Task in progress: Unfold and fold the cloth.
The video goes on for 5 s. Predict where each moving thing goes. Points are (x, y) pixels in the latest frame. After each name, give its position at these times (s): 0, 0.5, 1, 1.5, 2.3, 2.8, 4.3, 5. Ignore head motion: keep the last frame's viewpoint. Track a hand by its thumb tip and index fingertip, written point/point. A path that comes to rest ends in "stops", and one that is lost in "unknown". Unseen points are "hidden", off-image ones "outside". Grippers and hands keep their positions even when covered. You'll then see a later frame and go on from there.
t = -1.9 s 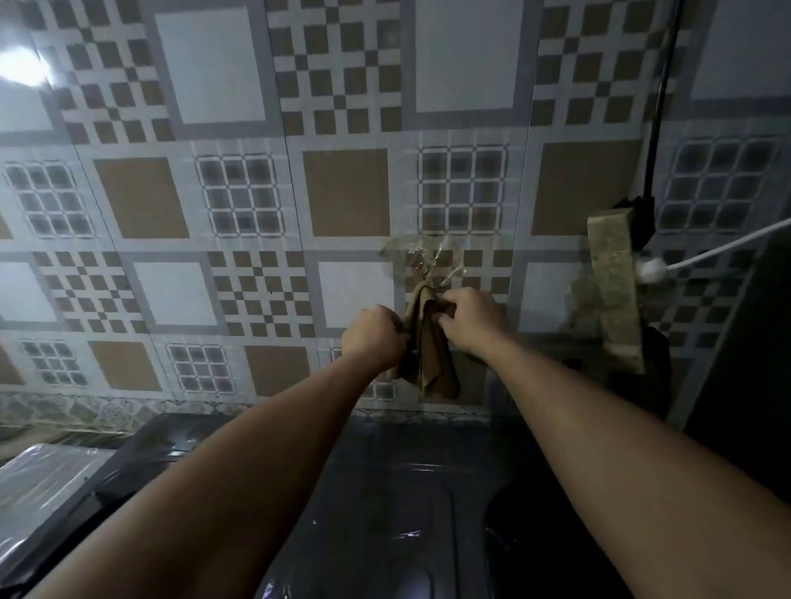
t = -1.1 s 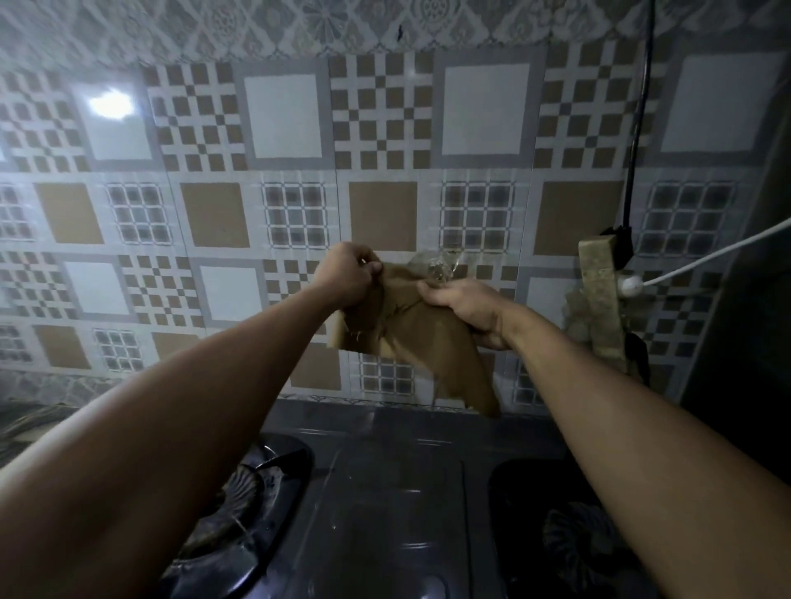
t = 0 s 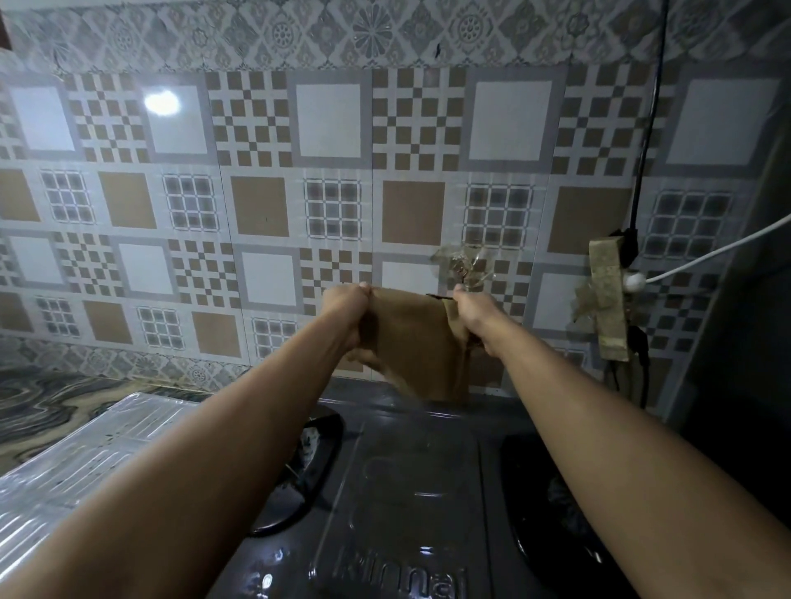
brown cloth: (415, 342) (402, 331) (401, 330) (403, 333) (394, 356) (379, 359) (388, 346) (383, 345)
left hand: (369, 287)/(371, 296) (354, 281)/(343, 273) (345, 296)/(344, 278) (345, 299)/(340, 295) (388, 307)/(386, 310) (389, 328)/(389, 315) (356, 306)/(355, 297) (369, 291)/(384, 285)
right hand: (460, 284)/(452, 303) (436, 283)/(446, 290) (449, 301)/(455, 278) (462, 277)/(457, 289) (407, 284)/(408, 295) (451, 241)/(424, 287) (396, 286)/(398, 288) (401, 276)/(386, 272)

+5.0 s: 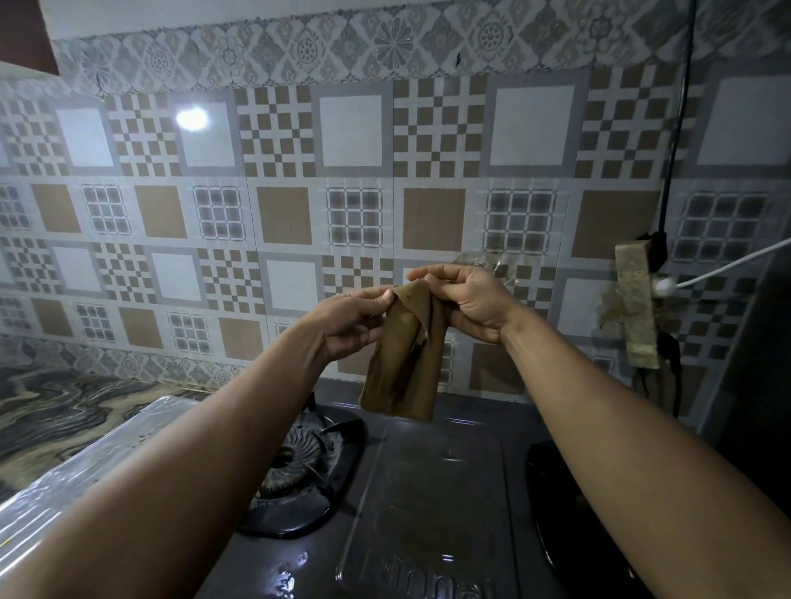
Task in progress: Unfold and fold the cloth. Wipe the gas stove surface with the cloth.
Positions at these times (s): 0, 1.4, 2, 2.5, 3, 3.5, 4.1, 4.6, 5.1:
brown cloth: (407, 351) (414, 352) (410, 356) (425, 366) (423, 424) (387, 412) (317, 392) (278, 403) (299, 392)
left hand: (393, 298)/(407, 291) (393, 295)/(392, 290) (391, 304)/(386, 286) (390, 312)/(381, 302) (302, 388)/(287, 378) (284, 405)/(276, 384) (261, 404)/(242, 388) (260, 405)/(234, 387) (258, 405)/(222, 393)
right hand: (424, 282)/(409, 279) (424, 292)/(416, 300) (413, 307)/(419, 298) (430, 339)/(432, 344) (422, 394)/(427, 395) (379, 400)/(392, 380) (302, 391)/(298, 375) (246, 401)/(234, 387) (291, 389)/(278, 378)

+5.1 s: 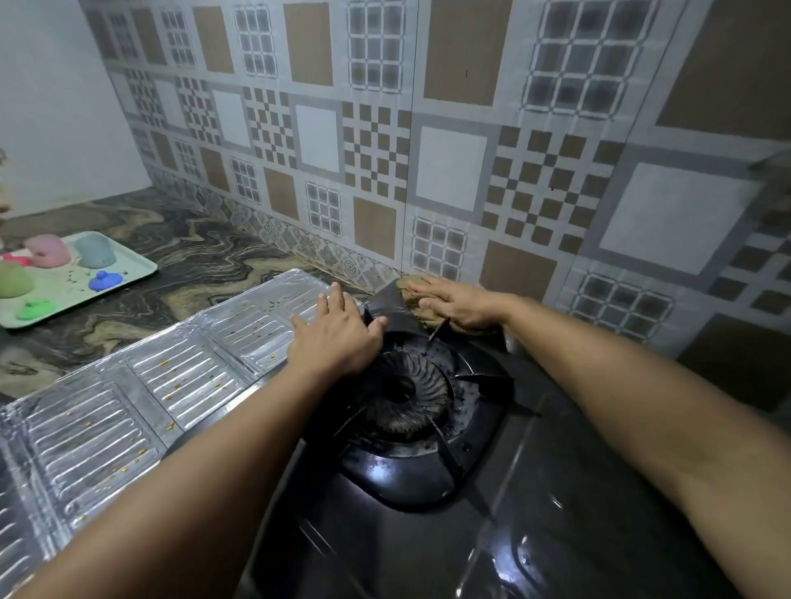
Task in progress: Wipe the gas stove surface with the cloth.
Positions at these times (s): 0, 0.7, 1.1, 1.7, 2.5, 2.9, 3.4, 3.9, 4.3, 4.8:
brown cloth: (429, 309) (520, 360) (521, 448) (490, 526) outside (264, 584) (196, 512) (223, 423) (253, 394) (335, 331)
left hand: (381, 315)/(344, 287) (383, 316)/(360, 300) (391, 317)/(369, 289) (420, 374)/(405, 309) (403, 419)/(402, 359) (259, 318)/(275, 341) (166, 367)/(213, 432) (136, 384)/(205, 445) (155, 375)/(207, 421) (265, 340)/(277, 367)
right hand: (420, 303)/(408, 285) (520, 364)/(523, 332) (506, 438)/(527, 387) (464, 514)/(501, 448) outside/(380, 546) outside/(294, 497) (142, 548)/(236, 444) (198, 409)/(234, 398) (242, 376)/(258, 378) (328, 304)/(336, 311)

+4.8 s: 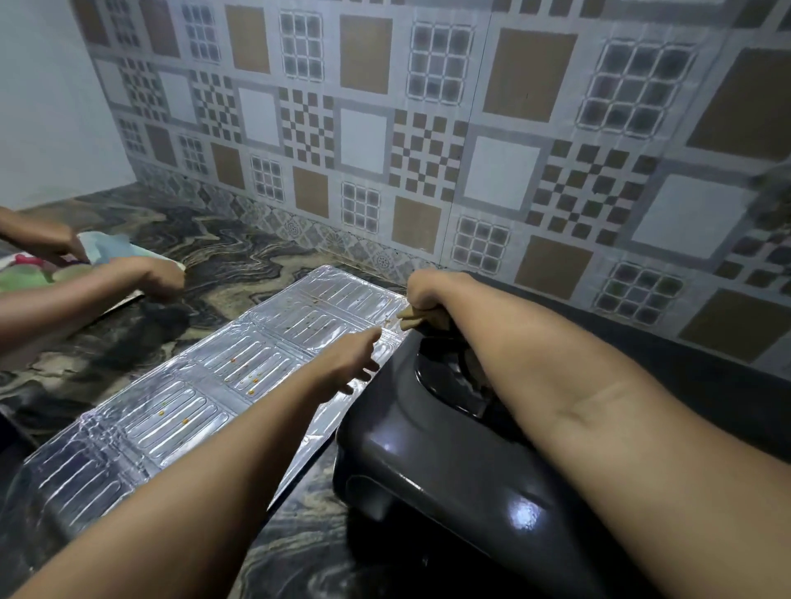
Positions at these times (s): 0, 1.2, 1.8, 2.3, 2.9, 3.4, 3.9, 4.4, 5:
brown cloth: (423, 317) (502, 302) (641, 351) (640, 404) (654, 356) (678, 364) (730, 384) outside outside
left hand: (380, 327)/(382, 352) (477, 302)/(455, 296) (489, 302)/(475, 269) (624, 346)/(598, 325) (620, 357)/(601, 317) (621, 360)/(603, 313) (683, 364)/(649, 322) outside/(771, 362) outside
right hand: (419, 294)/(419, 300) (494, 287)/(493, 280) (643, 329)/(634, 322) (634, 377)/(626, 340) (649, 343)/(652, 321) (662, 355)/(668, 328) (715, 382)/(706, 342) outside outside

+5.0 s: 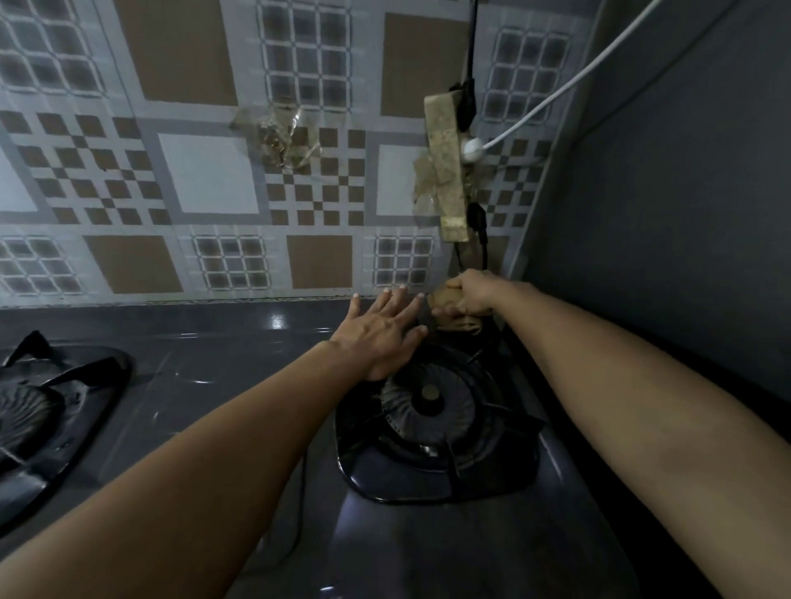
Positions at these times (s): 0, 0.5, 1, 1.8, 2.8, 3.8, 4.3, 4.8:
brown cloth: (451, 310) (506, 339) (564, 416) (543, 501) outside (426, 595) (559, 555) (449, 594)
left hand: (421, 328)/(417, 292) (419, 330)/(418, 309) (425, 342)/(420, 305) (448, 380)/(435, 350) (406, 381)/(425, 351) (411, 372)/(424, 359) (414, 373)/(430, 357) (408, 377)/(409, 363)
right hand: (434, 316)/(446, 290) (498, 328)/(514, 334) (550, 405)/(582, 423) (540, 498)/(544, 451) outside/(454, 539) outside/(423, 548) (559, 580)/(562, 517) outside/(456, 558)

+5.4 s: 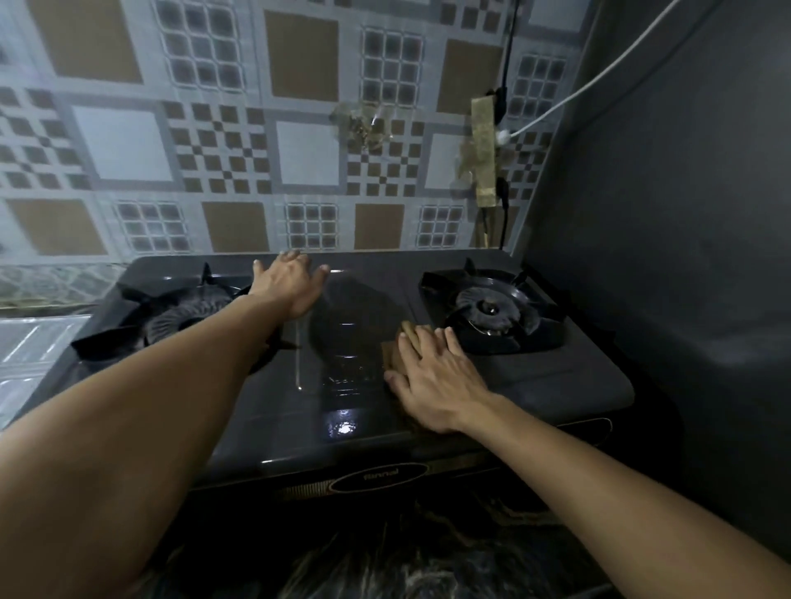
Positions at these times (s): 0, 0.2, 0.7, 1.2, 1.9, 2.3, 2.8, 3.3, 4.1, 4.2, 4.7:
brown cloth: (402, 361) (386, 342) (363, 288) (302, 327) (352, 273) (301, 325) (362, 314) (347, 365) (418, 386) (465, 385) (414, 397)
left hand: (325, 266)/(307, 258) (303, 273)/(280, 265) (288, 282)/(270, 268) (280, 280)/(265, 267) (281, 277)/(267, 270) (278, 278)/(271, 275) (282, 277)/(269, 278) (277, 279)/(271, 280) (287, 283)/(266, 268) (302, 289)/(283, 264) (405, 328)/(400, 333)
right hand: (387, 368)/(404, 326) (368, 342)/(389, 309) (348, 278)/(366, 261) (287, 310)/(281, 283) (343, 265)/(353, 253) (280, 311)/(277, 279) (354, 306)/(365, 285) (339, 367)/(344, 327) (418, 397)/(419, 355) (461, 393)/(463, 355) (426, 424)/(421, 391)

